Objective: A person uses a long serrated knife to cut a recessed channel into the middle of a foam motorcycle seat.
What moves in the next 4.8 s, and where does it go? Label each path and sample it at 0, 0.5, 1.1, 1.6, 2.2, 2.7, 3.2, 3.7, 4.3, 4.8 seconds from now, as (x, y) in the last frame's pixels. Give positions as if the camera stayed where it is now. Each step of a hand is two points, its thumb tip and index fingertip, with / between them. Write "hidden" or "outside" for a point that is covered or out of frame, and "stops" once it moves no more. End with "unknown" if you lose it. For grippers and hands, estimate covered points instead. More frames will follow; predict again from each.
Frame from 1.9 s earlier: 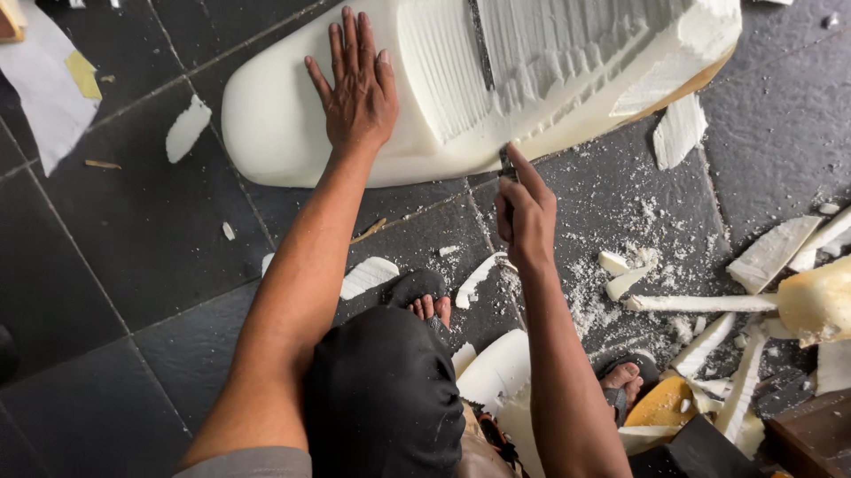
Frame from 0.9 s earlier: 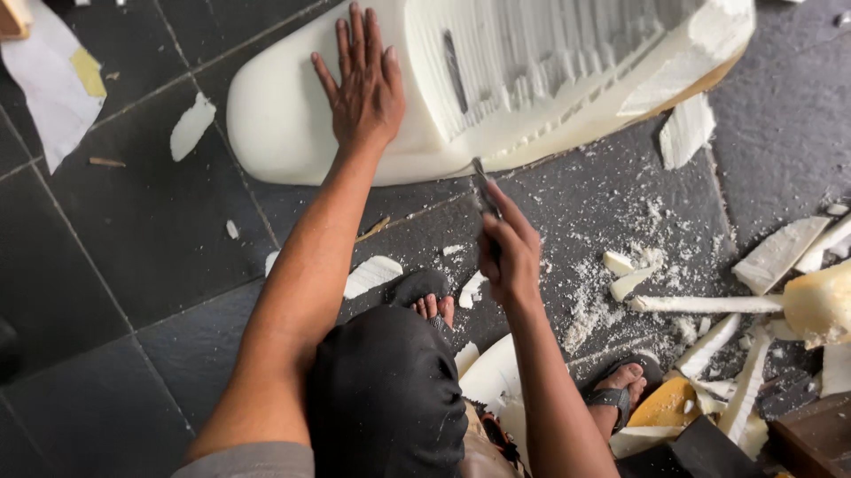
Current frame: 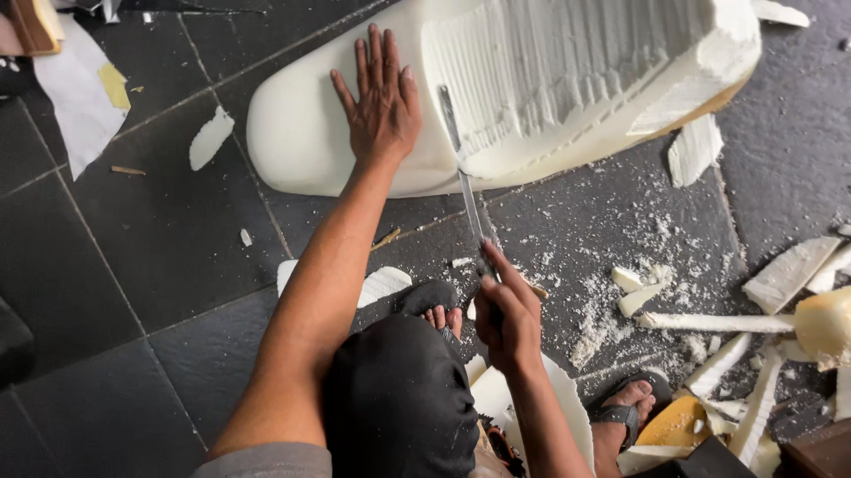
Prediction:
white foam motorcycle seat: (499, 90) (499, 90) (499, 90) (500, 136) (488, 107) (490, 97) (487, 106) (474, 89) stops
long serrated knife: (465, 186) (446, 129) (608, 311) (566, 183) outside (679, 161) (679, 137) (578, 40) (586, 75) (579, 67)
long ridged foam slice: hidden hidden (575, 240) (595, 314) stops
left hand: (409, 71)/(389, 30) (403, 71)/(384, 30) (506, 306)/(511, 298) (409, 33)/(393, 59) (472, 212)/(498, 212) (444, 51)/(442, 4) (461, 89)/(438, 58) (478, 64)/(465, 10) (480, 53)/(466, 1) (480, 46)/outside
right hand: (485, 273)/(479, 244) (460, 203)/(457, 168) (592, 324)/(610, 296) (492, 242)/(510, 224) (576, 106)/(597, 61) (606, 243)/(613, 222) (639, 223)/(647, 190) (598, 125)/(606, 78) (595, 153)/(603, 112) (585, 142)/(594, 92)

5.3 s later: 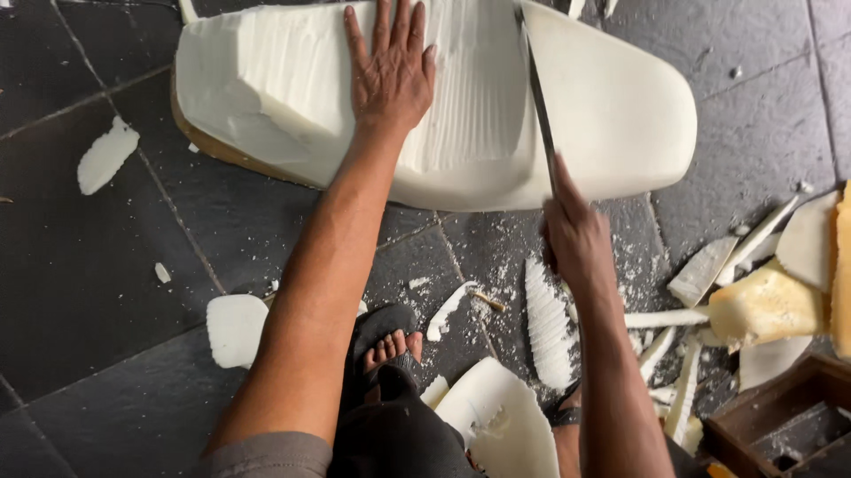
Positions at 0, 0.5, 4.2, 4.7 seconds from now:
long serrated knife: (543, 117) (550, 106) (488, 131) (467, 190)
left hand: (436, 44)/outside (449, 60)/(431, 9) unknown
right hand: (558, 190)/(560, 149) (560, 178)/(566, 131) (486, 235)/(498, 195) (466, 263)/(479, 220)

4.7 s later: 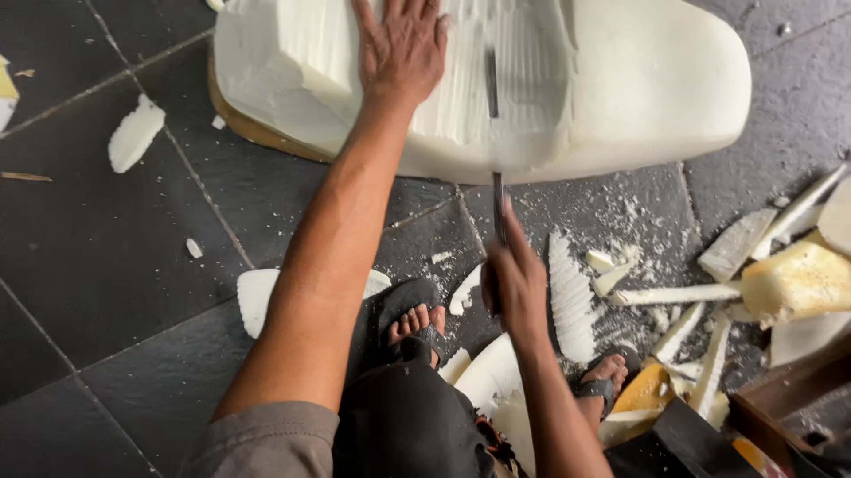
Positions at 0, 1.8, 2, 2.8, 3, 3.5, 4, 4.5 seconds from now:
white foam motorcycle seat: (479, 80) (479, 80) (479, 80) (479, 80) (479, 80) (531, 71) stops
long serrated knife: (496, 166) (441, 185) (426, 125) (629, 227) (593, 206) (593, 111) (513, 96) (499, 118)
thin curved foam slice: hidden (501, 163) (501, 163) (501, 163) (497, 206) (458, 410) stops
right hand: (496, 240)/(507, 196) (443, 251)/(449, 202) (433, 208)/(439, 159) (595, 320)/(623, 278) (568, 305)/(584, 265) (561, 199)/(570, 167) (516, 191)/(523, 148) (505, 206)/(508, 169)

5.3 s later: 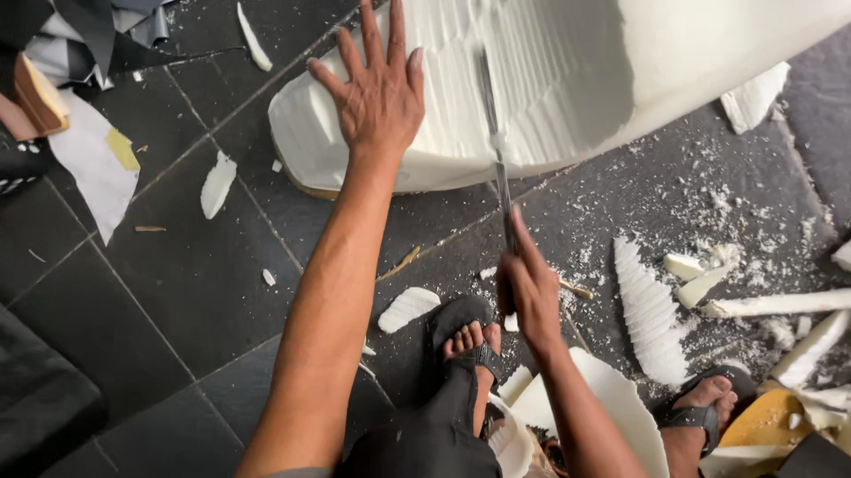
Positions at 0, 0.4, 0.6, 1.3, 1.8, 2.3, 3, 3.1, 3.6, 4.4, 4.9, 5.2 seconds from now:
white foam motorcycle seat: (545, 69) (545, 69) (545, 69) (514, 115) (471, 104) (464, 44) (455, 119) (436, 106) (426, 102) (434, 64) stops
long serrated knife: (497, 153) (486, 171) (481, 117) (814, 235) (724, 260) (725, 247) (765, 113) (733, 82) (719, 100) (695, 60) (677, 3) (664, 1)
left hand: (420, 51)/(395, 3) (420, 53)/(394, 5) (419, 49)/(395, 3) (375, 134)/(360, 86) (397, 197)/(408, 196) (361, 105)/(383, 109) (281, 205)/(286, 202) (237, 187)/(192, 186) (497, 71)/(471, 30) (521, 29)/outside (495, 11)/outside (490, 10)/outside
right hand: (509, 246)/(517, 202) (499, 257)/(502, 214) (491, 220)/(496, 175) (731, 315)/(743, 282) (691, 316)/(689, 292) (682, 307)/(673, 290) (691, 174)/(703, 153) (669, 148)/(679, 120) (680, 184)/(684, 156) (682, 161)/(678, 122) (664, 109)/(664, 61) (661, 102)/(659, 56)

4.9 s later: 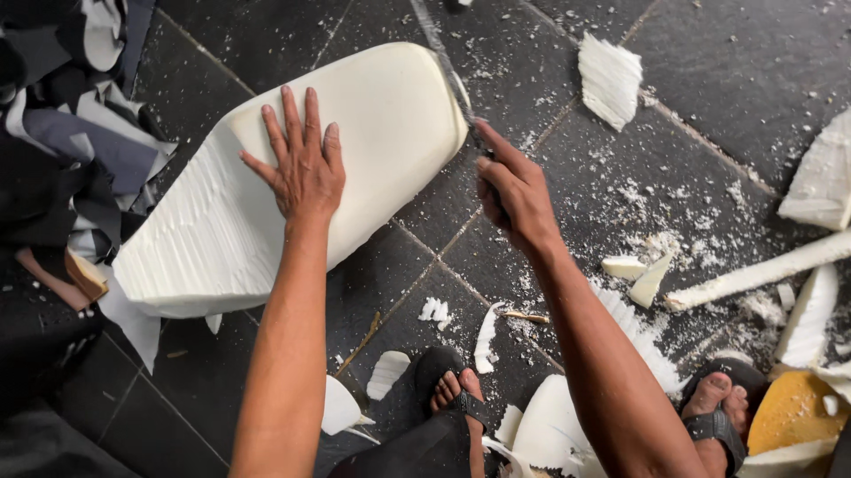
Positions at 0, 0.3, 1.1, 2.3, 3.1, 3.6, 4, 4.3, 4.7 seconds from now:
long serrated knife: (452, 80) (443, 81) (446, 123) (468, 130) (463, 131) (461, 134) (458, 147) (463, 148) (443, 177)
left hand: (332, 129)/(308, 91) (329, 129)/(306, 91) (324, 127)/(304, 89) (345, 119)/(317, 81) (342, 122)/(318, 83) (344, 124)/(318, 84) (345, 126)/(318, 84) (350, 127)/(324, 85) (341, 113)/(315, 73)
right hand: (481, 161)/(476, 119) (477, 156)/(472, 115) (483, 210)/(482, 170) (492, 193)/(490, 203) (481, 162)/(473, 170) (473, 155)/(469, 168) (478, 168)/(474, 180) (466, 158)/(469, 174) (454, 221)/(451, 234)

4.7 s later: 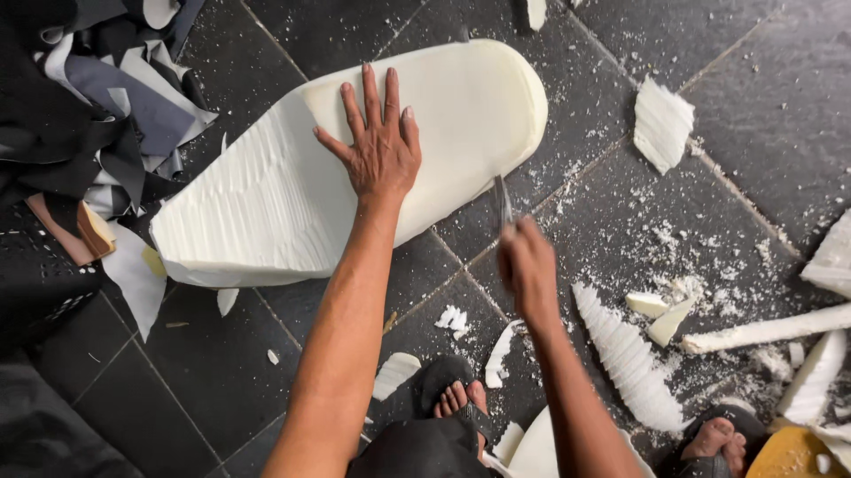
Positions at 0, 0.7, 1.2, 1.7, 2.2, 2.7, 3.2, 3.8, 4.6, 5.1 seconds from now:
white foam motorcycle seat: (352, 170) (352, 170) (351, 209) (358, 192) stops
long serrated knife: (500, 193) (501, 178) (531, 166) (533, 189) (525, 177) (501, 185) (479, 206) (494, 172) (487, 168) (489, 177)
left hand: (407, 113)/(391, 71) (408, 113)/(391, 72) (397, 150)/(374, 112) (401, 161)/(379, 120) (396, 151)/(378, 112) (382, 133)/(367, 96) (380, 131)/(364, 96) (379, 133)/(363, 96) stops
right hand: (504, 237)/(497, 249) (504, 196)/(495, 197) (533, 178)/(526, 183) (545, 212)/(538, 223) (534, 191)/(532, 208) (512, 215)/(495, 222) (488, 256)/(478, 261) (496, 188)/(488, 192) (491, 172)/(483, 189) (499, 201)/(493, 218)

